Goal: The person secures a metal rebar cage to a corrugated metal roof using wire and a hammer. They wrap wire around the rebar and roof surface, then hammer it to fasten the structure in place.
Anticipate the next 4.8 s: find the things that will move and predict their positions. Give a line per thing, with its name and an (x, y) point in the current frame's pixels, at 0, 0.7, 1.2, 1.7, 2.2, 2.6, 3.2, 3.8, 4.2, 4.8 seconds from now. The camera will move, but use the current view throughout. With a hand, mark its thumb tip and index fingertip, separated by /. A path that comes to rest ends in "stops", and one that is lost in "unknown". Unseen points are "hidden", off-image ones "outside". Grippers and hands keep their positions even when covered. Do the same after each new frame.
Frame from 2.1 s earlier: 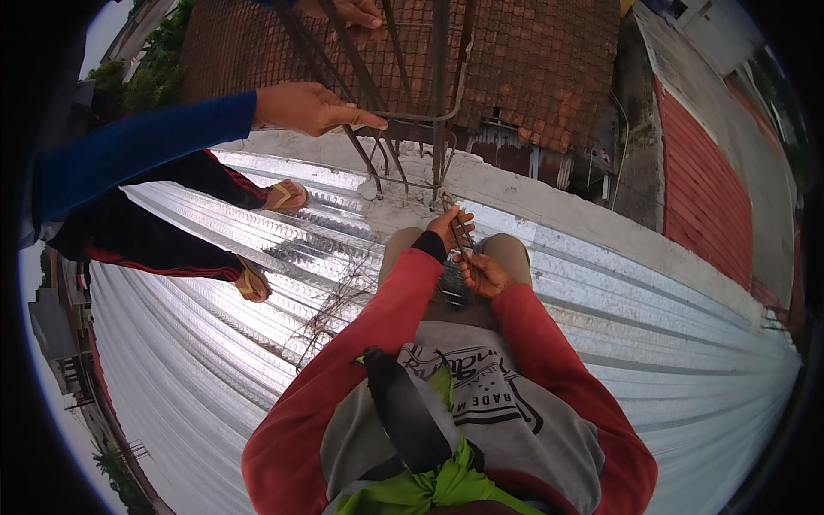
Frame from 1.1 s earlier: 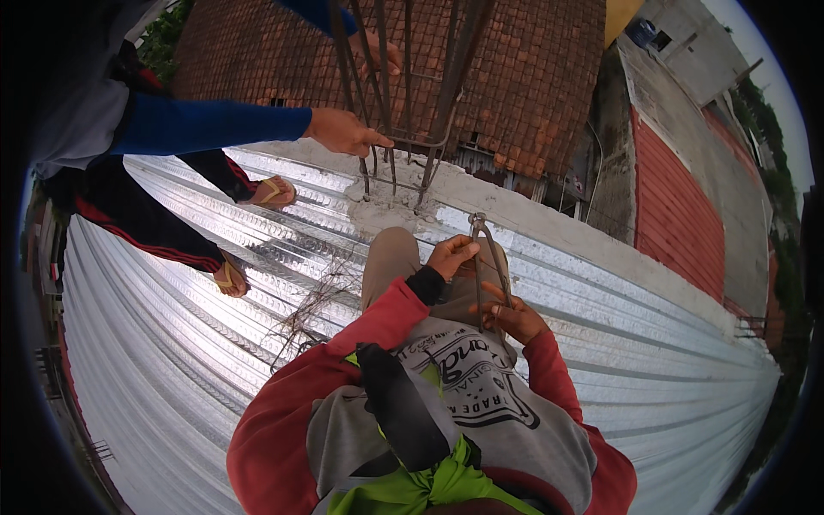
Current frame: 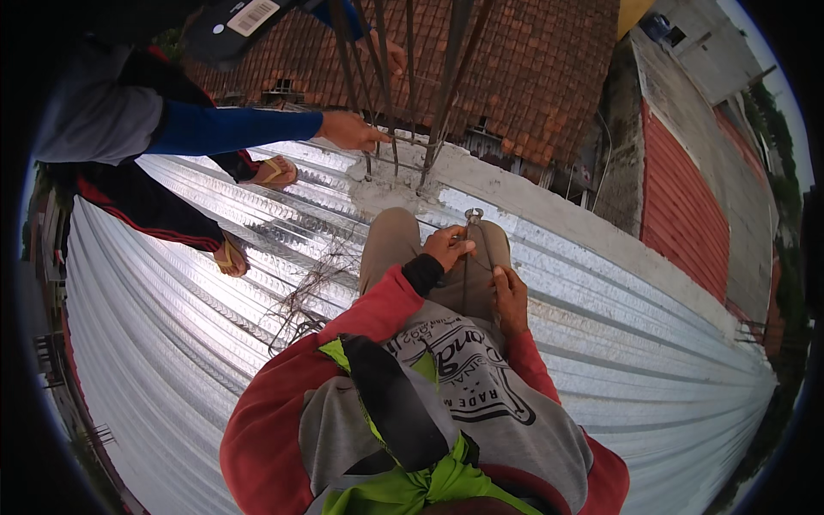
steel pincer pliers: (474, 251) (469, 248) (483, 247) (484, 245) (488, 250) (489, 251) (364, 242) (359, 226) (369, 218) (361, 222)
piece of thin tie wire: hidden (487, 269) (504, 261) (524, 239) (527, 240) (559, 234) (542, 235) (488, 197) (515, 182) (444, 139)
left hand: (470, 244)/(469, 238) (470, 243)/(467, 229) (483, 250)/(491, 229) (488, 234)/(497, 241) (482, 235)/(499, 244) (482, 235)/(491, 241) (381, 213)/(384, 209) (364, 237)/(354, 224) (372, 225)/(369, 214) (421, 157)/(412, 144)
right hand: (497, 273)/(492, 271) (490, 278)/(490, 268) (508, 263)/(505, 258) (533, 236)/(522, 246) (533, 227)/(516, 234) (566, 215)/(551, 216) (542, 228)/(533, 229) (495, 202)/(487, 202) (494, 161)/(500, 153) (457, 147)/(451, 136)

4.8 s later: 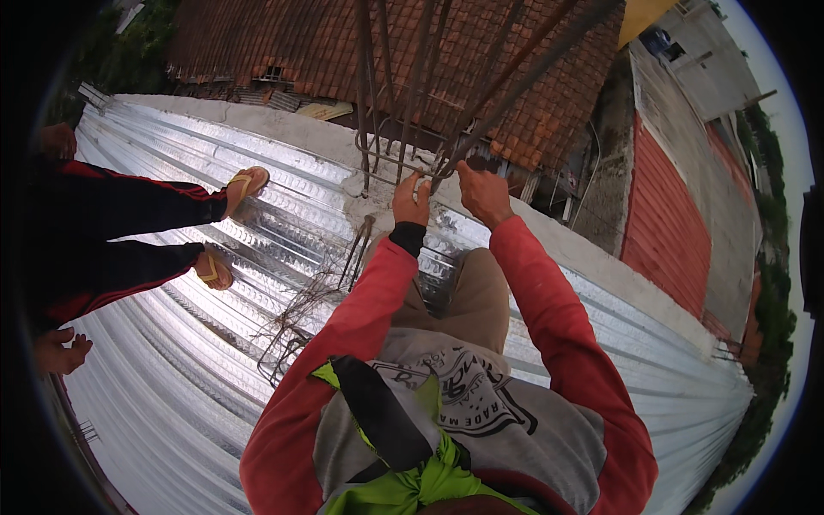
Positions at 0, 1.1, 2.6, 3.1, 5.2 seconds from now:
piece of thin tie wire: (451, 167) (437, 166) (433, 164) (436, 160) (438, 193)
left hand: (425, 184)/(415, 168) (408, 172)/(402, 174) (422, 166)/(430, 156) (421, 164)/(425, 167) (429, 192)/(426, 189)
right hand: (464, 178)/(459, 165) (463, 169)/(458, 164) (445, 179)/(443, 162) (437, 182)/(438, 168) (455, 209)/(444, 189)

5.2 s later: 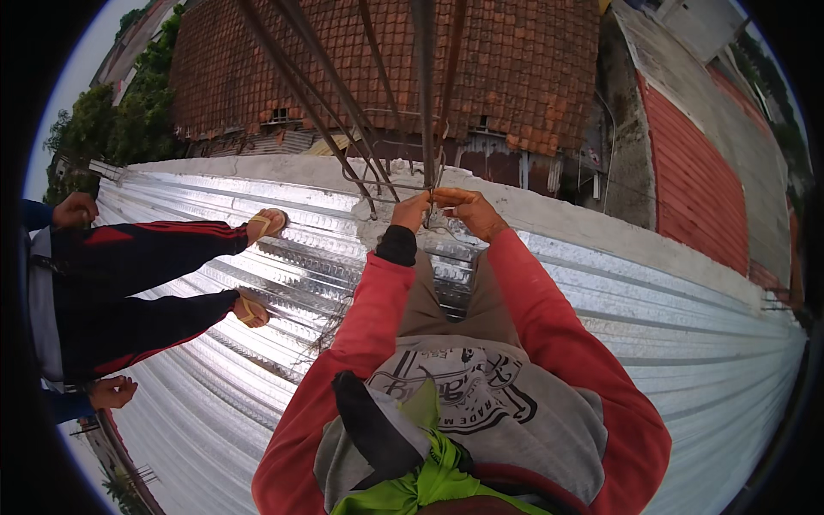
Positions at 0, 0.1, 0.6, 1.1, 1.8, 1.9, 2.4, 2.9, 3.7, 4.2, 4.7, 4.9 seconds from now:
steel pincer pliers: hidden hidden hidden (366, 270) (381, 261) (382, 258) (370, 264) (395, 274) (451, 223) stops
piece of thin tie wire: (434, 197) (435, 194) (437, 190) (432, 207) (446, 205) (458, 192) (456, 194) (473, 202) (466, 202) stops
left hand: (426, 198)/(425, 195) (431, 204)/(428, 191) (428, 200)/(429, 197) (421, 226)/(426, 216) (379, 290)/(374, 280) (384, 284)/(374, 273) (378, 288)/(362, 269) (396, 308)/(399, 289) (449, 221)/(455, 219) (447, 214)/(456, 211) (446, 217)/(453, 213) (448, 216)/(451, 215)
right hand: (450, 209)/(437, 192) (451, 201)/(437, 189) (449, 182)/(448, 185) (454, 185)/(444, 189) (457, 215)/(455, 208) (479, 213)/(474, 207) (477, 233)/(482, 212) (408, 295)/(404, 287) (460, 252)/(461, 222) (462, 247)/(466, 215) (457, 243)/(462, 225) (451, 239)/(454, 241)

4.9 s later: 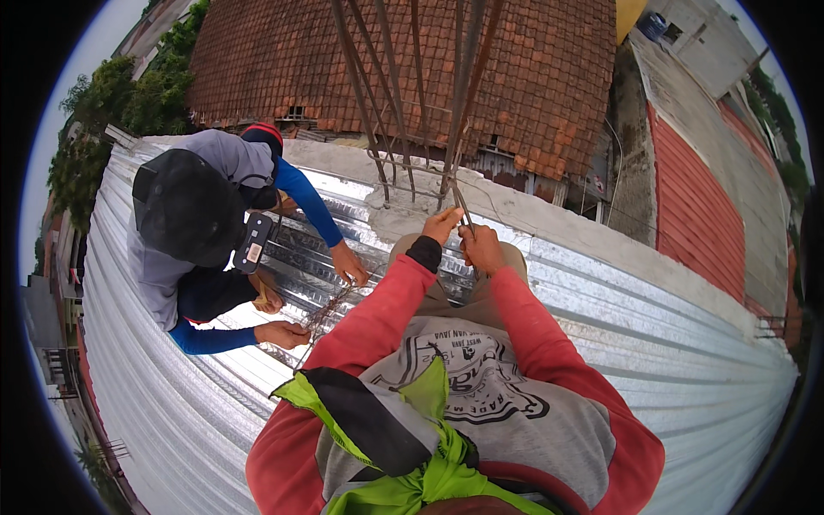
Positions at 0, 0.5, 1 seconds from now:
steel pincer pliers: (463, 209) (476, 215) (500, 203)
piece of thin tie wire: (480, 191) (458, 183) (458, 177)
left hand: (461, 209)/(462, 211) (479, 192)/(481, 192) (488, 185)/(485, 183)
right hand: (462, 230)/(464, 234) (472, 239)/(477, 249) (514, 219)/(520, 213)

